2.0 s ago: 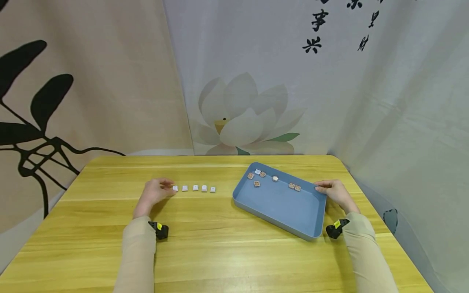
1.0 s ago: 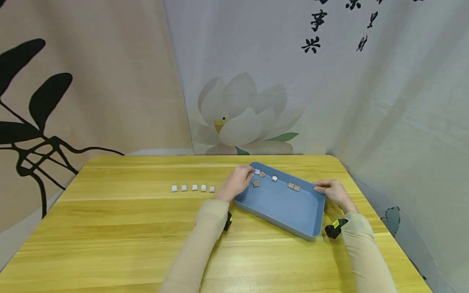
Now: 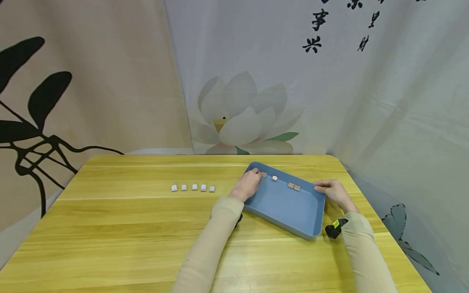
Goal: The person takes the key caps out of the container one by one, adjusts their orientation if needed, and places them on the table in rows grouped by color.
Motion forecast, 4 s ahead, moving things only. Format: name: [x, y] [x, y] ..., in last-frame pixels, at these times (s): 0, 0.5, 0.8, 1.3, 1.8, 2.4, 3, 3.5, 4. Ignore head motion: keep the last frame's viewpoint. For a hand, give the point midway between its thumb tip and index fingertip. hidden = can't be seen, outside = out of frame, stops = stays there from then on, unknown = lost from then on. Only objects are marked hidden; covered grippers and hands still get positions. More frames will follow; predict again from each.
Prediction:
white key cap: [258, 172] [258, 173] [258, 173] [258, 180] [253, 180] [231, 176] [192, 174] [169, 183] [165, 188]
left hand: [257, 178] [255, 182] [260, 180] [258, 181] [252, 182] [229, 176] [189, 174] [165, 183] [162, 189]

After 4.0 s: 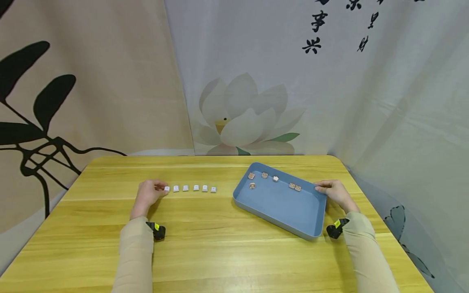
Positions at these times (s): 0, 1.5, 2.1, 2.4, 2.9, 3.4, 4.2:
pink key cap: [252, 186] [252, 186] [253, 186] [253, 186] [252, 186] [248, 189] [225, 186]
left hand: [164, 189] [251, 181] [247, 187] [251, 187] [250, 187] [246, 190] [224, 186]

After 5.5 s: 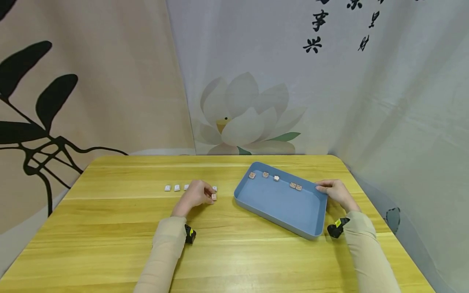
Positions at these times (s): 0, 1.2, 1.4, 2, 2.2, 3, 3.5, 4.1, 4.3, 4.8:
pink key cap: [252, 175] hidden hidden hidden hidden [257, 181] [249, 181] [227, 182] [218, 183] [205, 192]
left hand: [210, 199] [252, 175] [251, 176] [249, 179] [251, 181] [254, 181] [247, 182] [224, 183] [214, 185] [201, 193]

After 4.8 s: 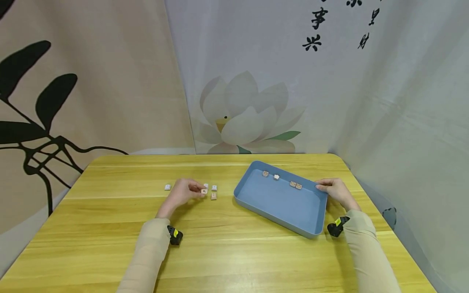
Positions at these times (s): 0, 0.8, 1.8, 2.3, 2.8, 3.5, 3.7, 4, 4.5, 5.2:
pink key cap: [266, 173] [266, 173] [266, 173] [266, 173] [266, 173] [266, 180] [266, 182] [267, 185] [267, 184] [263, 184]
left hand: [200, 192] [200, 196] [198, 195] [225, 173] [260, 175] [263, 182] [263, 184] stops

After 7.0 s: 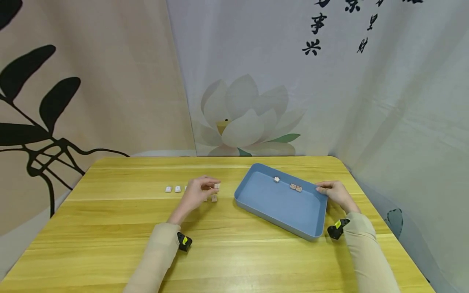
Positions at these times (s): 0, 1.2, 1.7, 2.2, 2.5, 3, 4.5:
pink key cap: [217, 186] [194, 197] stops
pink key cap: [277, 179] [277, 179] [277, 179] [277, 179] [277, 179] hidden [268, 186]
left hand: [215, 186] [191, 196] [199, 185] [256, 177] [270, 180] [274, 184] [266, 185]

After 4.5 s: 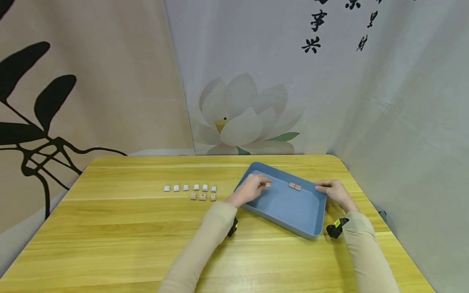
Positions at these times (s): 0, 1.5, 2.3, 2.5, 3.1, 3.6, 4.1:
pink key cap: [267, 185] [212, 180] [186, 194] stops
left hand: [266, 184] [211, 181] [182, 195] [182, 195] [181, 195] [181, 195] [222, 178]

